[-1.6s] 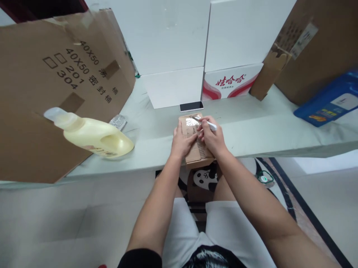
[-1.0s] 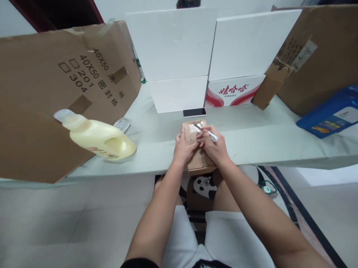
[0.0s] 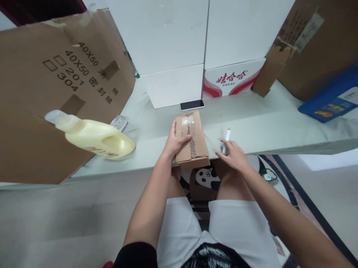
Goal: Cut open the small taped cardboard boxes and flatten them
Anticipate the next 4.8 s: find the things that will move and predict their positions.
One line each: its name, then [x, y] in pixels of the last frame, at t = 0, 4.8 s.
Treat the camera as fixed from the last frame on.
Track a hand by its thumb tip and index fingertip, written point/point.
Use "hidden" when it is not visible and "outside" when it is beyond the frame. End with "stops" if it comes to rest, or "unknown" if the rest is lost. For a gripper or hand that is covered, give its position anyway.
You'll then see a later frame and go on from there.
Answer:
small taped cardboard box: [191, 138] outside
left hand: [189, 135]/[173, 121] [195, 146]/[196, 143]
right hand: [217, 150]/[219, 141] outside

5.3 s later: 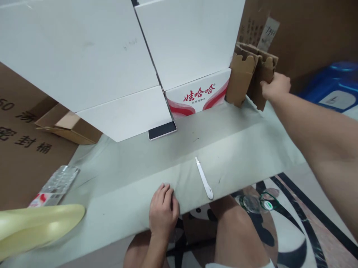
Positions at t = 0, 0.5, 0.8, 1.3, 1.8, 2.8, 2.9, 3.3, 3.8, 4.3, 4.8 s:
small taped cardboard box: [264, 78] [256, 88] stops
small taped cardboard box: [72, 127] [72, 127] [72, 127] [65, 126] [71, 132] [144, 159] [152, 162] [155, 169] [160, 180] [157, 189] [148, 220]
left hand: [172, 197]/[174, 189] [173, 196]/[175, 189] [169, 201]/[173, 195] [99, 135]/[86, 128] [78, 137]/[68, 139] unknown
right hand: [256, 82]/[267, 82] [236, 133]/[241, 121] [214, 160]/[213, 151] [213, 161]/[214, 153] [213, 161]/[214, 153] [214, 161]/[213, 153] [215, 161]/[214, 152] [171, 195]/[162, 183] [177, 193]/[180, 169] [175, 211]/[171, 182] [186, 224]/[180, 201]

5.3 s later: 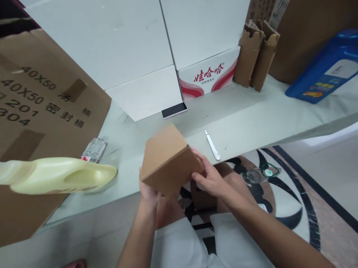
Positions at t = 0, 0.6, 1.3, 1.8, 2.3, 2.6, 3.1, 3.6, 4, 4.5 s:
white utility knife: [212, 145] [213, 131] [215, 112] [184, 126] [184, 129] [183, 129] [183, 128] [229, 137] [221, 131] [221, 131]
small taped cardboard box: [169, 160] [182, 135] [187, 138] [180, 139] [180, 139] [180, 139] [179, 138] [179, 142] [170, 149] [179, 149]
left hand: [141, 166]/[151, 160] [176, 144]/[173, 133] [192, 142]/[190, 132] [185, 144]/[188, 133] [175, 146]/[184, 138] [175, 147]/[184, 138] [175, 147]/[184, 139] [171, 150]/[172, 141] [168, 176]/[160, 154] [173, 177]/[165, 176]
right hand: [190, 174]/[188, 151] [202, 154]/[192, 148] [214, 127]/[209, 121] [183, 134]/[180, 123] [180, 135]/[177, 130] [182, 137]/[177, 130] [182, 137]/[177, 130] [219, 147]/[215, 138] [206, 160]/[202, 147] [201, 168]/[211, 145]

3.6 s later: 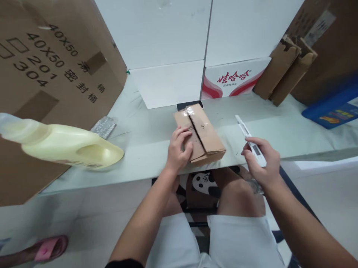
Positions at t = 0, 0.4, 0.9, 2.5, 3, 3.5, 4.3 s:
white utility knife: [251, 141] [236, 136] stops
small taped cardboard box: [200, 136] [184, 142] [193, 144] [199, 173] outside [318, 66] [308, 74]
left hand: [190, 142]/[191, 135] [182, 168]/[175, 145] [185, 170]/[175, 168] [157, 168]/[171, 169] [192, 154]/[191, 146] [194, 156]/[191, 149] [194, 158]/[192, 150]
right hand: [241, 149]/[238, 140] [217, 160]/[214, 147] [213, 167]/[227, 146] [266, 193]/[241, 177] outside [310, 80]/[339, 65] [253, 138]/[251, 134]

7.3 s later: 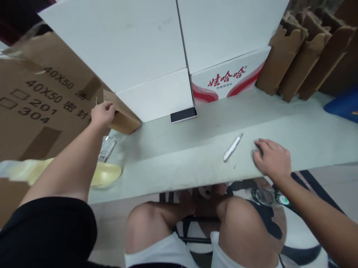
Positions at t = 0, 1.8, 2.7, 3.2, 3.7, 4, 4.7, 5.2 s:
white utility knife: [233, 147] [233, 147] [233, 147] [232, 138] [210, 124] [200, 144] [199, 150] [198, 149]
small taped cardboard box: hidden [172, 135] [172, 144] [186, 152] [191, 160] stops
right hand: [256, 149]/[254, 143] [196, 143]/[190, 143] [205, 149]/[205, 145] [232, 151]/[232, 144] [220, 139]/[217, 133] [198, 155]/[198, 150] [196, 155]/[194, 144] [200, 154]/[195, 146]

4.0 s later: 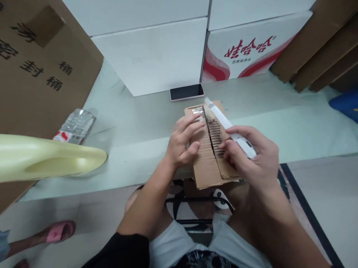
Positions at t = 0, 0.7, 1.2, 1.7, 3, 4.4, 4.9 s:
white utility knife: [229, 127] [229, 135] [224, 134] [219, 134] [211, 141] [214, 138] [219, 138]
left hand: [200, 144]/[207, 126] [195, 138]/[203, 120] [194, 137]/[204, 119] [192, 136]/[203, 121] [193, 138]/[203, 122] [192, 139]/[193, 115] [192, 139]/[193, 116]
right hand: [224, 141]/[223, 135] [224, 141]/[220, 127] [227, 139]/[217, 129] [218, 141]/[212, 128] [209, 149]/[205, 136] [211, 146]/[206, 130] [215, 146]/[208, 128]

